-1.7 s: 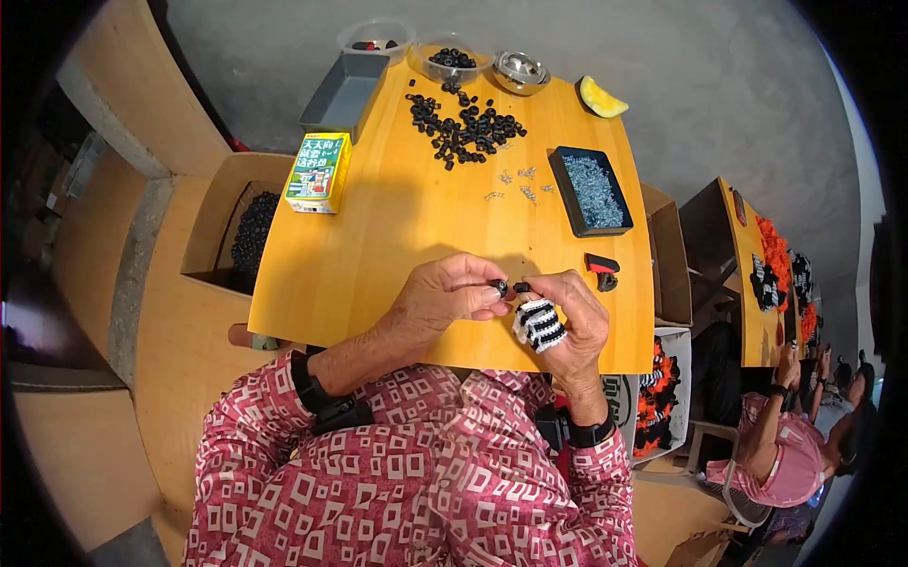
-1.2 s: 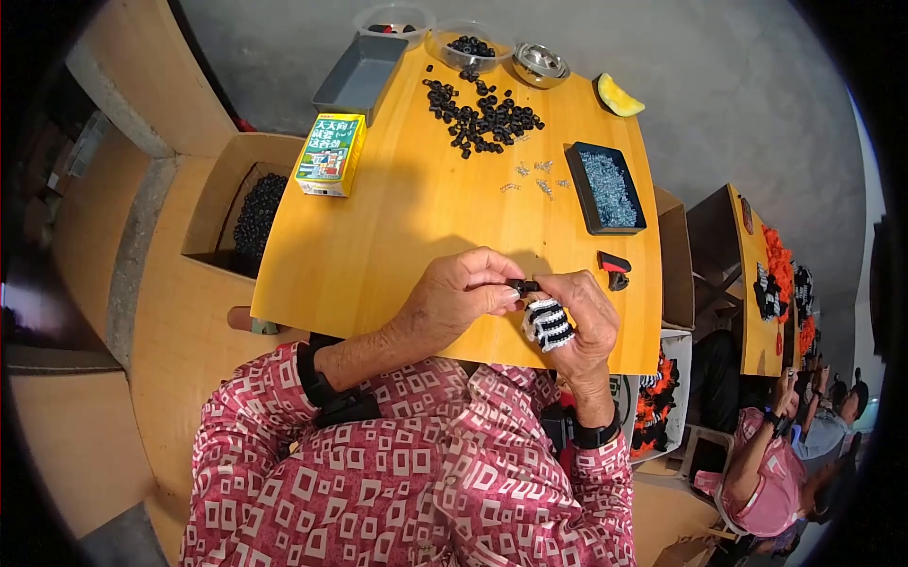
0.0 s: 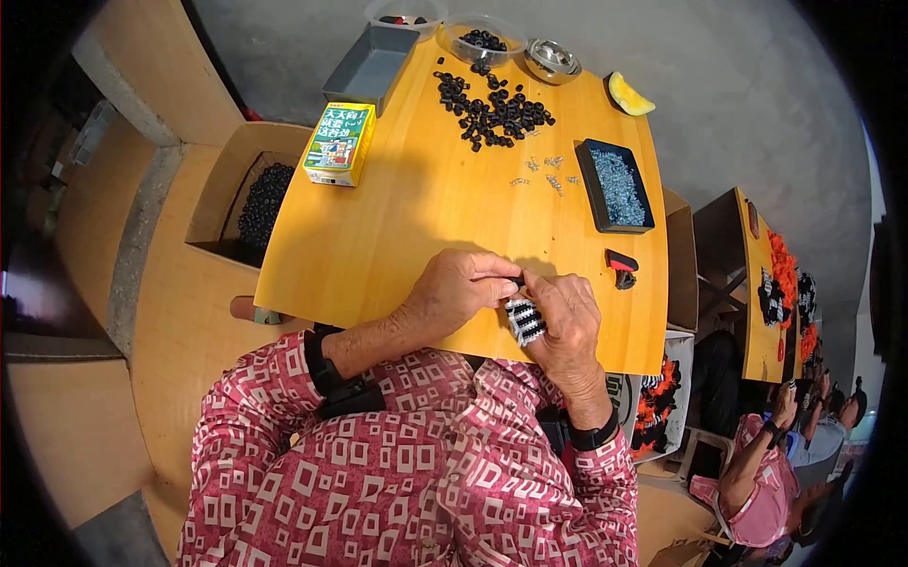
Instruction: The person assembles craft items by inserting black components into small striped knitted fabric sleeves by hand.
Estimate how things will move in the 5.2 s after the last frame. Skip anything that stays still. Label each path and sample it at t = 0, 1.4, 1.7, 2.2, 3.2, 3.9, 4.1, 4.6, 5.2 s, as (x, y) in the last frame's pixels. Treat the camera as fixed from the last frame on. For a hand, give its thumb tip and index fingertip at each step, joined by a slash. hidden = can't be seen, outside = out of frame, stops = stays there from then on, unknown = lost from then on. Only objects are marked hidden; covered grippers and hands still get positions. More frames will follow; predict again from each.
left hand: (507, 285)/(514, 274) (514, 291)/(520, 280) (513, 296)/(518, 287) (512, 300)/(513, 293) (513, 300)/(511, 297) (533, 265)/(538, 258) (535, 268)/(545, 268) (511, 282)/(511, 279) (488, 279)/(492, 283)
right hand: (521, 301)/(530, 274) (537, 308)/(541, 272) (537, 310)/(536, 280) (535, 313)/(536, 291) (529, 307)/(542, 305) (508, 308)/(515, 298) (497, 309)/(503, 299) (522, 296)/(536, 297) (501, 295)/(509, 285)

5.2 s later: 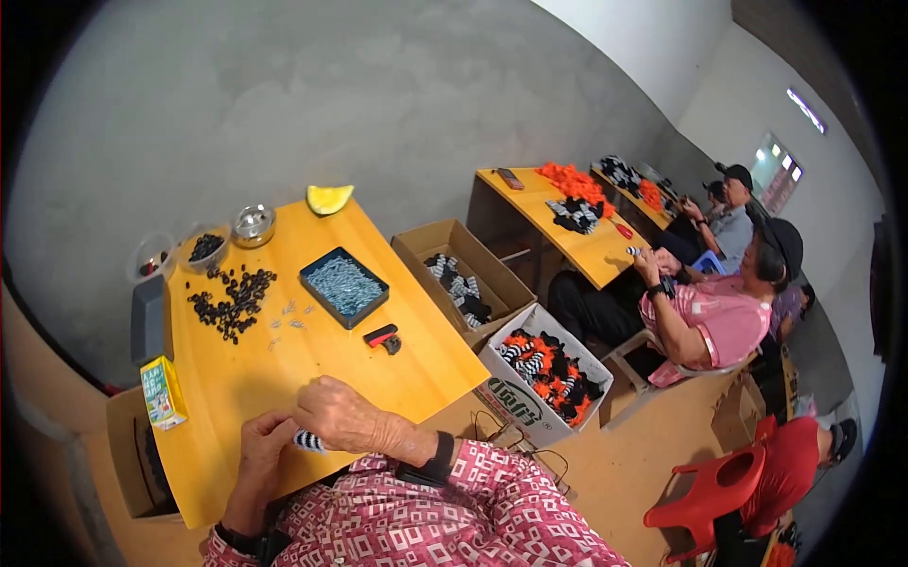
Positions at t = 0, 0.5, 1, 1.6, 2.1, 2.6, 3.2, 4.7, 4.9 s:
left hand: (295, 423)/(302, 423) (288, 414)/(296, 415) (287, 387)/(300, 380) (276, 384)/(313, 374) (288, 389)/(302, 384) (235, 429)/(232, 413) (150, 437)/(149, 424) (295, 463)/(299, 454) (304, 463)/(309, 451)
right hand: (311, 427)/(310, 418) (310, 425)/(308, 415) (303, 418)/(316, 408) (307, 431)/(303, 420) (306, 410)/(333, 406) (306, 422)/(301, 406) (312, 424)/(303, 411) (305, 461)/(281, 440) (304, 462)/(283, 438)

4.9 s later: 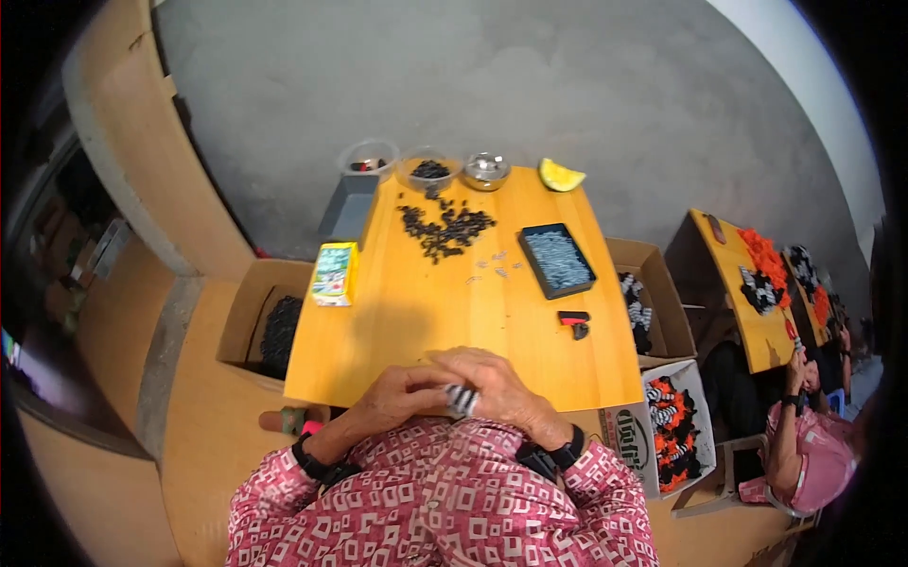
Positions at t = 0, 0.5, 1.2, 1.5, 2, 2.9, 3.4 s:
left hand: (444, 395)/(453, 387) (427, 387)/(436, 373) (421, 391)/(428, 385) (440, 387)/(447, 383) (448, 395)/(457, 390) (442, 381)/(451, 374) (451, 372)/(461, 363)
right hand: (443, 394)/(438, 364) (428, 393)/(426, 367) (424, 401)/(414, 372) (444, 400)/(432, 371) (439, 396)/(430, 363) (443, 389)/(434, 345) (454, 368)/(466, 311)

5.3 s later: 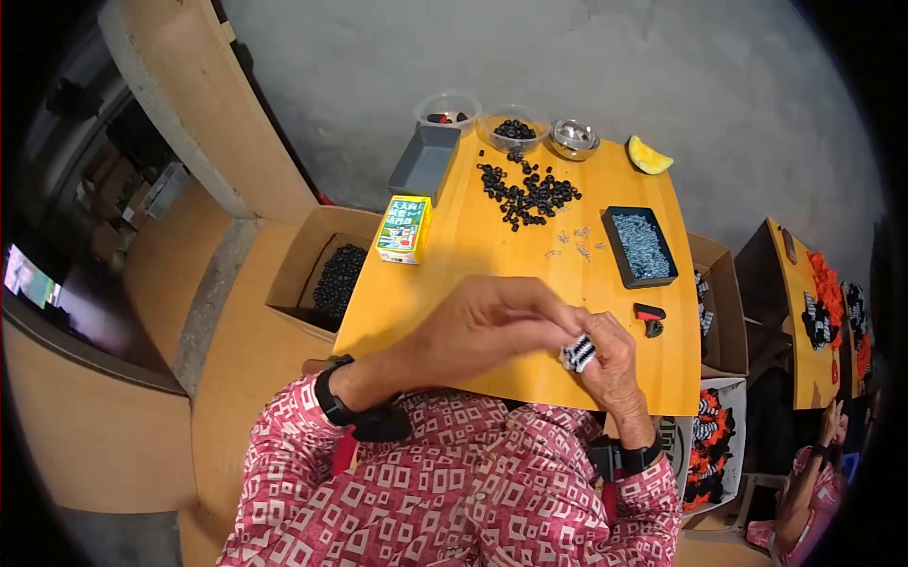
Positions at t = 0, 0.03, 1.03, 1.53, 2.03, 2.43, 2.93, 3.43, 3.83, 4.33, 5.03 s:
black plastic cord-lock housing: hidden hidden hidden hidden hidden hidden hidden hidden (556, 282) (551, 317) (530, 311)
left hand: (550, 325)/(557, 329) (565, 339)/(581, 346) (768, 411)/(777, 456) (490, 182)/(493, 186) (484, 183)/(487, 177) (486, 186)/(487, 178) (493, 189)/(490, 187) (525, 191)/(528, 189) (546, 284)/(555, 271) (543, 315)/(551, 306) (524, 310)/(531, 304)
right hand: (581, 344)/(570, 311) (584, 346)/(572, 312) (581, 352)/(568, 327) (572, 351)/(562, 331) (576, 363)/(559, 330) (577, 363)/(559, 332) (571, 355)/(558, 330) (570, 345)/(558, 325) (570, 341)/(576, 314) (591, 333)/(591, 342) (587, 266)/(574, 248)

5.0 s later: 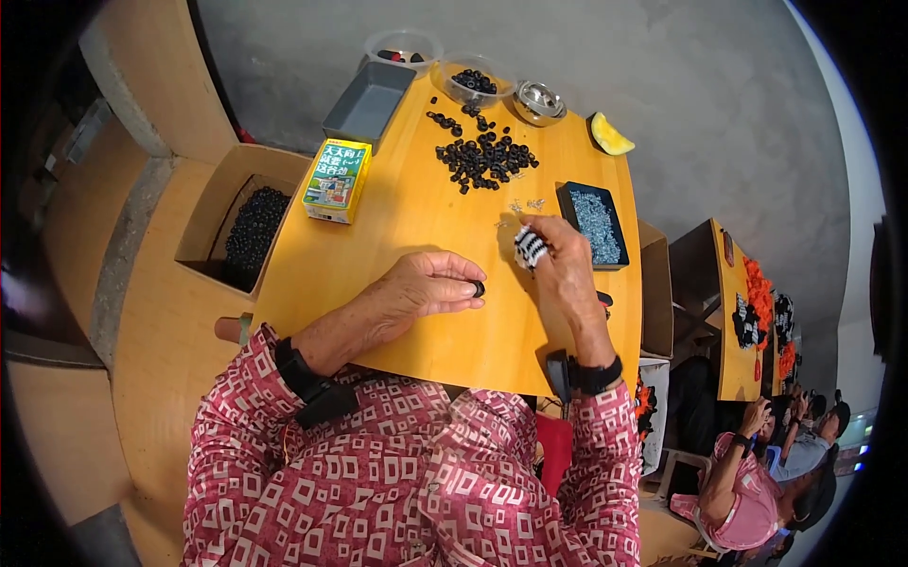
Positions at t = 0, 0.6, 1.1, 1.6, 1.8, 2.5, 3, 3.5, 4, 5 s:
right hand: (539, 242)/(528, 221) (533, 215)/(529, 210) (543, 232)/(536, 218) (550, 234)/(541, 217) (515, 241)/(503, 226) (556, 236)/(553, 228) (541, 254)/(541, 242) (568, 242)/(554, 227) (581, 230)/(569, 216) (551, 183)/(541, 173)

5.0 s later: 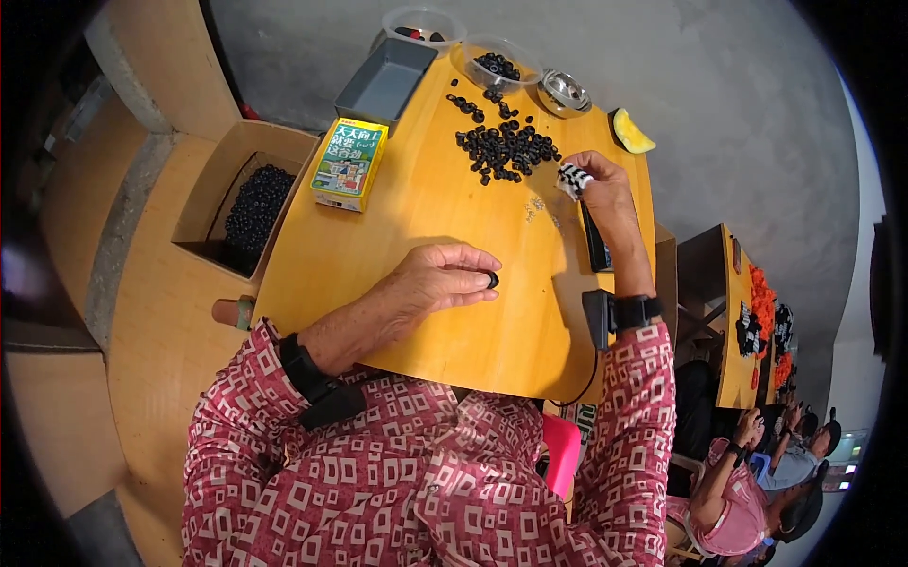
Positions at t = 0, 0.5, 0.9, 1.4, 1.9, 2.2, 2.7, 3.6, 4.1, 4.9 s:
black plastic cord-lock housing: (491, 279) (501, 281) (509, 301) (514, 311) (514, 317) (515, 319) (511, 315) (511, 309) (503, 306) (499, 303)
tiny metal spring: hidden (537, 272) (531, 303) hidden hidden hidden hidden hidden hidden hidden
left hand: (485, 280)/(493, 271) (494, 285)/(503, 273) (503, 305)/(511, 292) (505, 321)/(515, 299) (506, 328)/(515, 307) (507, 326)/(514, 307) (504, 325)/(510, 307) (505, 314)/(511, 302) (496, 312)/(502, 298) (492, 307)/(499, 294)
right hand: (572, 180)/(563, 169) (552, 283)/(548, 264) (544, 319)/(543, 300) (548, 330)/(535, 307) (552, 335)/(537, 313) (551, 338)/(537, 314) (540, 332)/(530, 306) (552, 343)/(548, 307) (634, 335)/(554, 298) (599, 322)/(562, 300)

